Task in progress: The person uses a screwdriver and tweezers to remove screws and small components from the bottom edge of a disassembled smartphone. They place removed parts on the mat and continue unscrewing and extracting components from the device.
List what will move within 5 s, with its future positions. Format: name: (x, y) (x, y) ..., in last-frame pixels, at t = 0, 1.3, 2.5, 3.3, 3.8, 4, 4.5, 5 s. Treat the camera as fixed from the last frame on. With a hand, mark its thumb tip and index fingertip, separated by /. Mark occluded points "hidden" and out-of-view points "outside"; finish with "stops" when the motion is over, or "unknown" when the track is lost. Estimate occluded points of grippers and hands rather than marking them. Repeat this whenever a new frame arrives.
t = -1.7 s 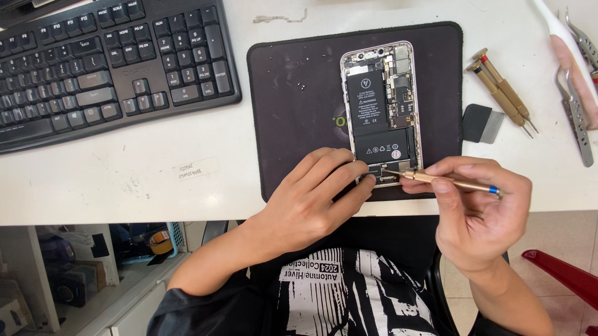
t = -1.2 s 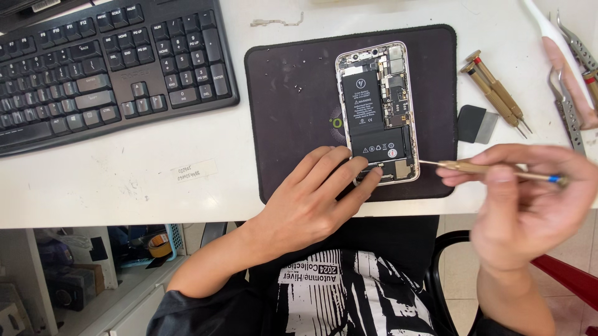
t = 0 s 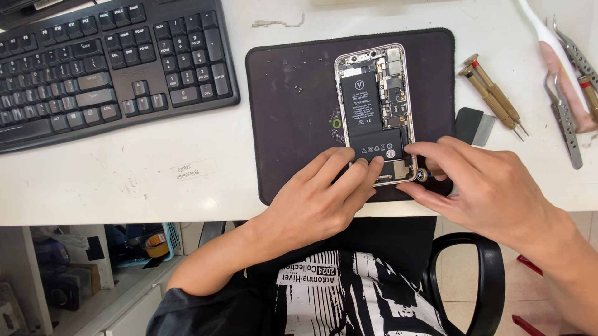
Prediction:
gold screwdriver with blue band: (421, 175) (489, 127) stops
curved metal tweezers: (563, 119) (563, 119) (448, 160) (443, 158) (456, 170) (424, 191) (422, 218) (482, 178)
black and silver speaker module: (397, 170) (397, 170) (397, 170) (400, 174) (397, 178) (398, 179) (397, 180) (439, 165)
left hand: (366, 189)/(375, 157) (367, 194)/(374, 159) (365, 190)/(373, 158) (370, 196)/(377, 160) (375, 194)/(382, 166) (375, 194)/(384, 166) (372, 193)/(388, 166) (372, 194)/(386, 175)
right hand: (409, 186)/(414, 151) (537, 127)/(542, 108) (462, 168)/(442, 149) (447, 169)/(427, 156) (445, 164)/(438, 147) (411, 196)/(406, 165) (407, 191)/(408, 182) (437, 165)/(447, 151)

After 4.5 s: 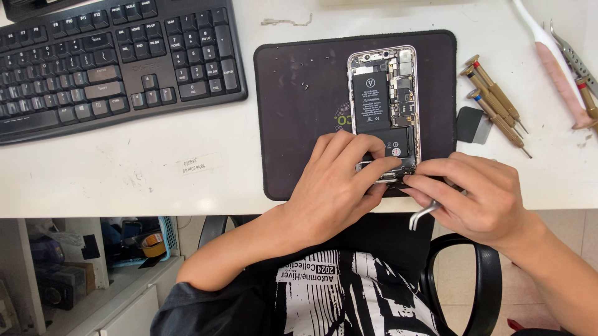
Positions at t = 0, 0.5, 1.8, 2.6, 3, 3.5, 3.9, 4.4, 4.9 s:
curved metal tweezers: (432, 208) (489, 169) (468, 148) (424, 173) (423, 175) (423, 173) (421, 174) (420, 168) (414, 171)
black and silver speaker module: (404, 175) (445, 159) (421, 14) stops
left hand: (379, 187)/(395, 160) (379, 188)/(393, 170) (371, 188)/(374, 157) (370, 187)/(373, 157) (370, 191)/(373, 161) (369, 189)/(378, 162) (364, 191)/(380, 165) (369, 188)/(367, 161) (371, 188)/(369, 160)
right hand: (412, 186)/(414, 177) (441, 161)/(451, 147) (450, 148)/(458, 130) (419, 189)/(414, 168) (423, 184)/(415, 166) (423, 184)/(415, 166) (427, 188)/(415, 168) (423, 180)/(422, 161) (415, 187)/(411, 165)

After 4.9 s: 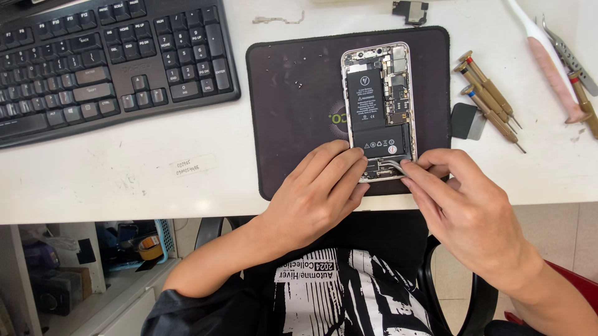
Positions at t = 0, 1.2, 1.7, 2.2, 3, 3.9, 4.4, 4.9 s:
gold screwdriver with blue band: (494, 119) (494, 119) (494, 119) (494, 119) (481, 103) (488, 118) (440, 141) (485, 148)
curved metal tweezers: (406, 171) (453, 188) (462, 188) (560, 167) (544, 95) stops
small black vibration motor: (371, 167) (377, 168) (373, 88) (370, 13) stops
left hand: (364, 188)/(361, 160) (384, 180)/(377, 160) (367, 28)/(366, 18) (350, 107)/(370, 84) (356, 193)/(347, 170) (361, 184)/(361, 169) (364, 179)/(361, 174) (251, 90)/(244, 89)
right hand: (408, 186)/(404, 164) (424, 176)/(427, 159) (426, 174)/(432, 158) (513, 150)/(524, 136) (479, 123)/(492, 121) (496, 132)/(503, 119) (439, 149)/(449, 136) (482, 140)/(489, 127)

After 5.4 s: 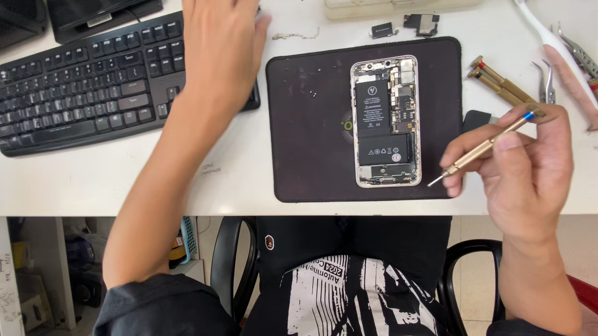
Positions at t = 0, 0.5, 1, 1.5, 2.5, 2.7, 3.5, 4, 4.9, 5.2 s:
gold screwdriver with blue band: (484, 148) (428, 176) (398, 184) (385, 184) (378, 181) (380, 181) (389, 183) (396, 184) (471, 153) (487, 145)
right hand: (495, 138)/(504, 119) (410, 187)/(449, 149) (389, 197)/(410, 180) (434, 212)/(410, 194) (421, 212)/(386, 180) (413, 213)/(385, 178) (407, 201)/(381, 155) (400, 204)/(382, 155) (456, 157)/(492, 99) (468, 143)/(510, 97)

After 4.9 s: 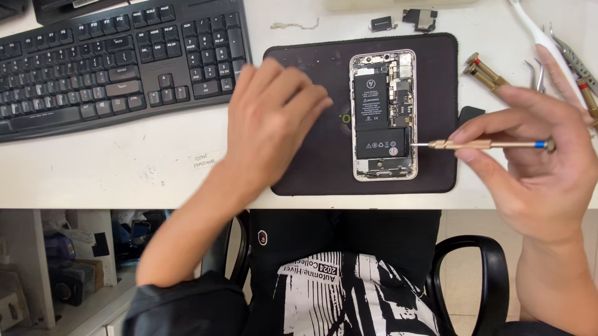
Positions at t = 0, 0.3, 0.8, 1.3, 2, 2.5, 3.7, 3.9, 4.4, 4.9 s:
gold screwdriver with blue band: (482, 145) (494, 137) (494, 143) (488, 140) (496, 134) (496, 129) (484, 101) (482, 95) (482, 90) (478, 90)
left hand: (323, 109)/(323, 100) (319, 88)/(319, 79) (356, 172)/(361, 149) (358, 186)/(369, 168) (360, 181)/(366, 172) (355, 183)/(362, 171) (363, 181)/(360, 152) (362, 180)/(359, 153) (361, 181)/(358, 158) (360, 178)/(361, 153)
right hand: (463, 149)/(503, 92) (473, 136)/(517, 91) (482, 139)/(521, 105) (475, 141)/(511, 102) (486, 134)/(518, 102) (490, 130)/(519, 99) (473, 141)/(473, 111) (470, 139)/(473, 110) (468, 139)/(474, 116) (469, 141)/(477, 119)

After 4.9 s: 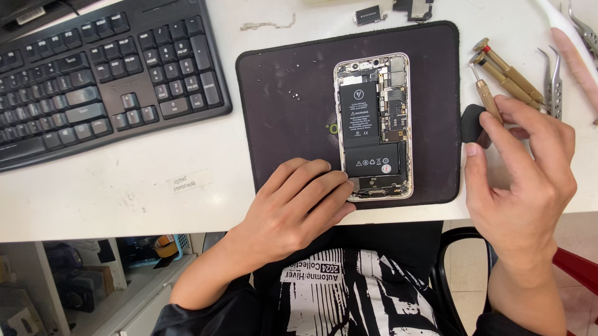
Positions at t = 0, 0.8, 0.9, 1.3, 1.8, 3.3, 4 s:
opened smartphone: (374, 127) (376, 130) (378, 142) (362, 212) (357, 207) (353, 192) (351, 191)
gold screwdriver with blue band: (488, 99) (485, 121) stops
gold screwdriver with black band: (508, 83) (508, 83) (508, 83) (508, 83) (508, 83) (489, 72) (464, 200)
left hand: (352, 206)/(350, 180) (338, 213)/(349, 180) (338, 217)/(352, 190) (339, 223)/(346, 208) (337, 222)/(345, 206) (329, 212)/(337, 199) (331, 209)/(338, 199)
right hand: (476, 149)/(486, 126) (373, 195)/(444, 152) (380, 206)/(455, 160) (407, 274)/(457, 160) (408, 262)/(444, 152) (509, 93)/(511, 82) (446, 191)/(521, 187)

